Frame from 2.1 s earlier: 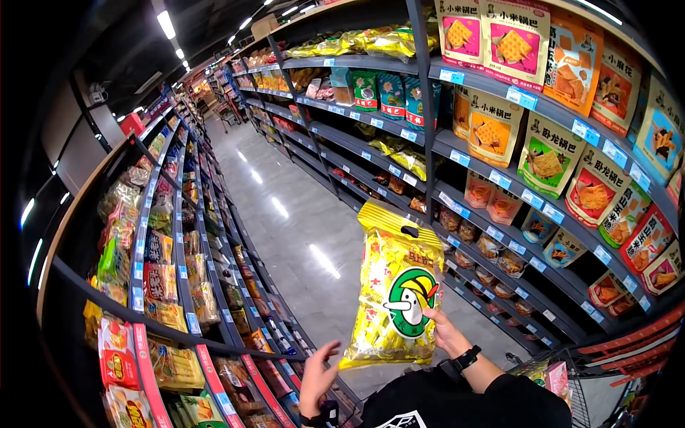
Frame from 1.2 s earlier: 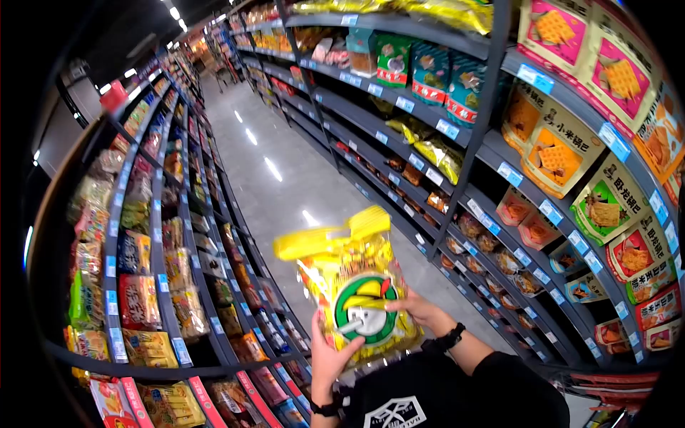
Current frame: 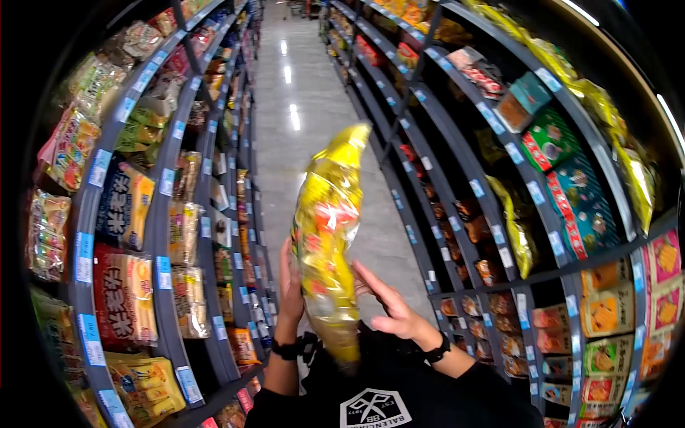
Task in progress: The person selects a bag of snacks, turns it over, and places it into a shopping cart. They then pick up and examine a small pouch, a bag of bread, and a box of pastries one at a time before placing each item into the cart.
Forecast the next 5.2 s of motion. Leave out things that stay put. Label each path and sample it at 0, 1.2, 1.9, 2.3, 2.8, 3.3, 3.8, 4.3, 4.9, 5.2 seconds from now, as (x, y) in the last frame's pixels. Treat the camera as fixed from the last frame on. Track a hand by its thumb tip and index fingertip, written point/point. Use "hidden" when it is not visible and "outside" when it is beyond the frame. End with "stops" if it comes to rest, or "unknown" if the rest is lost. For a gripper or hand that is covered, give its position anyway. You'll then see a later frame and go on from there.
yellow snack bag with cartoon logo: (329, 244) (382, 133) (399, 126) (455, 148) (494, 171) (499, 196) (494, 183) stops
left hand: (305, 274)/(300, 250) (373, 159)/(382, 168) (384, 130)/(387, 127) (438, 148)/(446, 138) (480, 168)/(494, 157) (495, 177)/(492, 179) (484, 186)/(496, 175) (433, 306)/(440, 313) (472, 387)/(477, 387) (484, 393)/(488, 392)
right hand: (364, 322)/(355, 262) (354, 135)/(364, 117) (396, 135)/(400, 151) (447, 169)/(454, 179) (498, 179)/(505, 185) (473, 246)/(473, 253) (332, 295)/(330, 295) (306, 336)/(306, 337) (329, 419)/(328, 416) outside

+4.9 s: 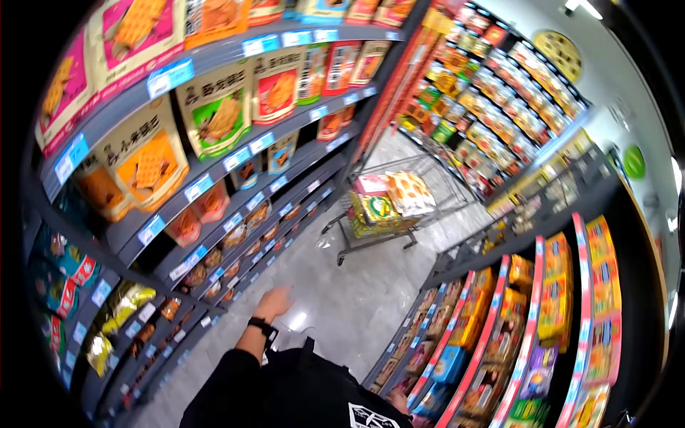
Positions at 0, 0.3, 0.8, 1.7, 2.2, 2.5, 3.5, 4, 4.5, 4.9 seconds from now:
metal shopping cart: (398, 201) (398, 201) (397, 202) (344, 225) (321, 262) (314, 276) (305, 280) (325, 294) (304, 338) (303, 363)
left hand: (292, 299)/(290, 286) (294, 283)/(292, 272) (294, 329)/(276, 325) (336, 395)/(321, 407) outside outside outside outside outside outside
right hand: (392, 387)/(390, 389) (414, 305)/(411, 307) (371, 224)/(371, 217) (348, 256)/(351, 253) (313, 308)/(315, 301) (302, 319)/(304, 311) (286, 329)/(288, 322) (267, 364)/(273, 345) (258, 414)/(263, 397) outside/(288, 427)

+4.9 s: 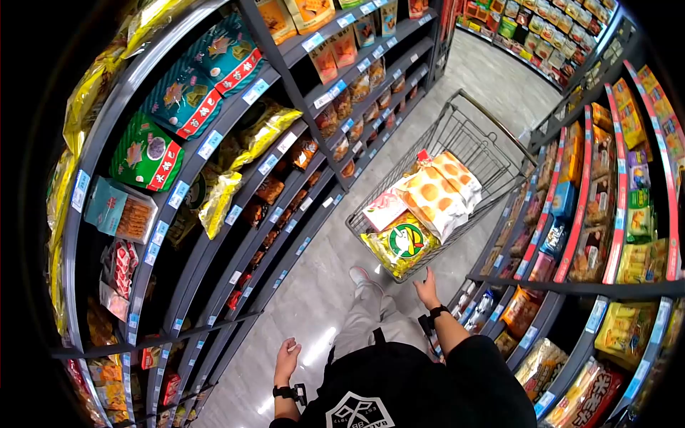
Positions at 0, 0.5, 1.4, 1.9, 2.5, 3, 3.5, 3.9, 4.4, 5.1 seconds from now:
metal shopping cart: (439, 190) (428, 221) (378, 250) stops
white and orange bread bag: (431, 201) (431, 201) (431, 201) (368, 268) (275, 386) (235, 407) (219, 410) (202, 408) (185, 412) outside
left hand: (299, 343)/(293, 337) (305, 355)/(298, 347) (295, 401)/(286, 395) (290, 402)/(282, 395) (262, 423)/(230, 402) outside/(215, 427) outside outside (180, 427)/(181, 420) outside
right hand: (414, 279)/(427, 263) (401, 307)/(409, 296) (386, 279)/(384, 284) (365, 284)/(370, 288) (248, 412)/(241, 411) (197, 427)/(181, 414) (210, 427)/(203, 407) (195, 414)/(187, 397) outside/(160, 420) outside

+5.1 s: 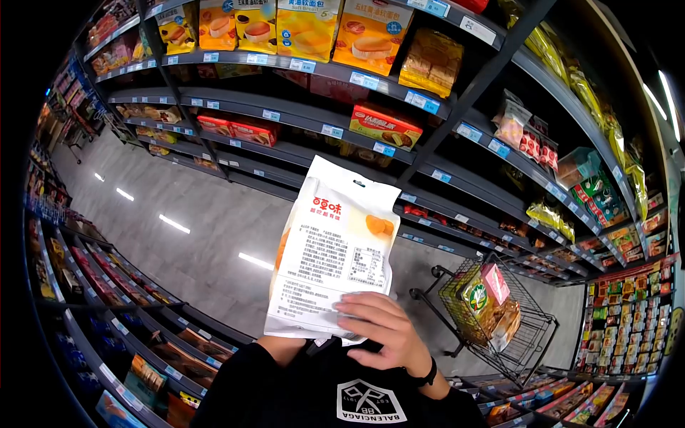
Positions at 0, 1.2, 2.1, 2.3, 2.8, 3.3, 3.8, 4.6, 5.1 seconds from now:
white and orange bread bag: (334, 251) (448, 245) (481, 237) (479, 231) (458, 169) hidden hidden hidden (449, 143)
left hand: (341, 272)/(357, 272) (415, 278)/(398, 239) (480, 256)/(465, 235) (473, 237)/(459, 220) (403, 193)/(394, 179) (388, 176)/(376, 164) (439, 234)/(435, 223) (490, 269)/(489, 263) (486, 292)/(483, 283)
right hand: (351, 345)/(343, 317) (460, 269)/(466, 252) (480, 252)/(472, 244) (479, 245)/(478, 235) (473, 162)/(472, 161) (458, 161)/(459, 159) (482, 276)/(483, 273) (510, 343)/(506, 344) (499, 338)/(494, 331)

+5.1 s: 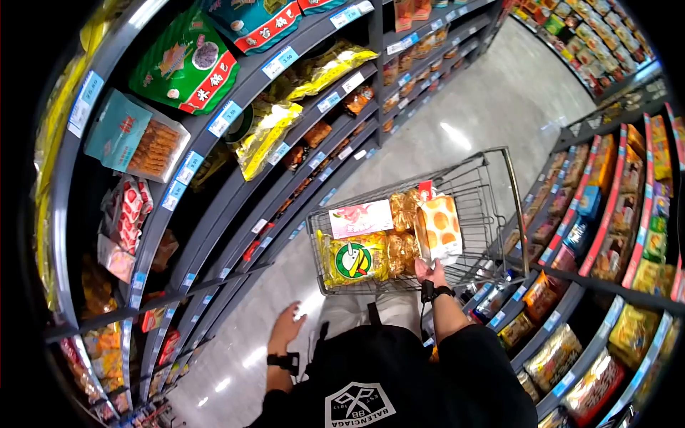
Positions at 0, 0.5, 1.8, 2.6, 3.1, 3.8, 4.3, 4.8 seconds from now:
white and orange bread bag: (440, 228) (446, 227) (285, 403) (250, 376) (233, 397) (205, 384) (188, 385) (187, 371)
left hand: (305, 313)/(300, 300) (321, 352)/(310, 341) (275, 416)/(277, 398) (253, 392)/(251, 374) (254, 390)/(257, 366) (211, 400)/(206, 386) outside/(182, 415) (199, 417)/(181, 400)
right hand: (437, 253)/(422, 254) (443, 236)/(439, 239) (292, 422)/(277, 395) (296, 401)/(262, 354) outside (221, 405)/(201, 371) (196, 366)/(198, 356) (197, 349)/(200, 340)

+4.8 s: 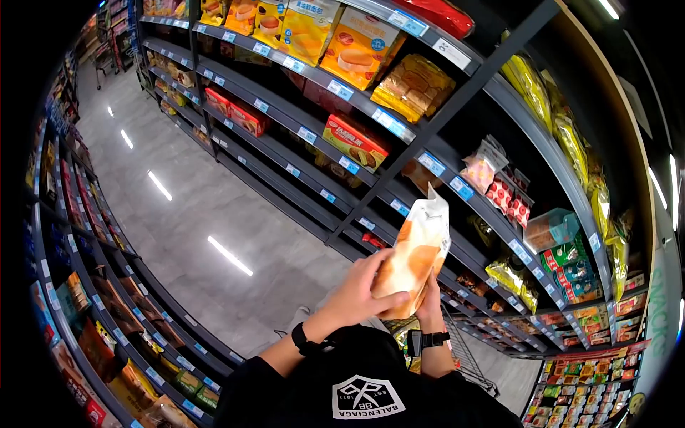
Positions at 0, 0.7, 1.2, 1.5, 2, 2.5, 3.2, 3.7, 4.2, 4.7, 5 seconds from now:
metal shopping cart: (460, 358) (460, 358) (460, 358) (460, 358) (460, 358) (460, 358) (440, 364) (432, 364) (409, 354) (370, 335) (370, 335)
white and orange bread bag: (413, 257) (435, 214) (426, 203) (418, 203) (418, 190) stops
left hand: (404, 297)/(393, 251) (412, 206)/(420, 184) (420, 185)/(419, 180) (419, 186)/(419, 180) (396, 203)/(401, 194) (321, 217)/(329, 206) (250, 287)/(253, 267) (275, 295)/(279, 277) (270, 295)/(270, 278) (244, 300)/(244, 283) (217, 308)/(213, 292)
right hand: (427, 267)/(413, 259) (434, 234)/(440, 225) (437, 203)/(437, 200) (425, 202)/(428, 200) (425, 246)/(431, 246) (375, 328)/(377, 330) (382, 339)/(396, 336) (360, 337)/(376, 333) (339, 323)/(345, 316) (361, 319)/(367, 324) (352, 301)/(354, 308)

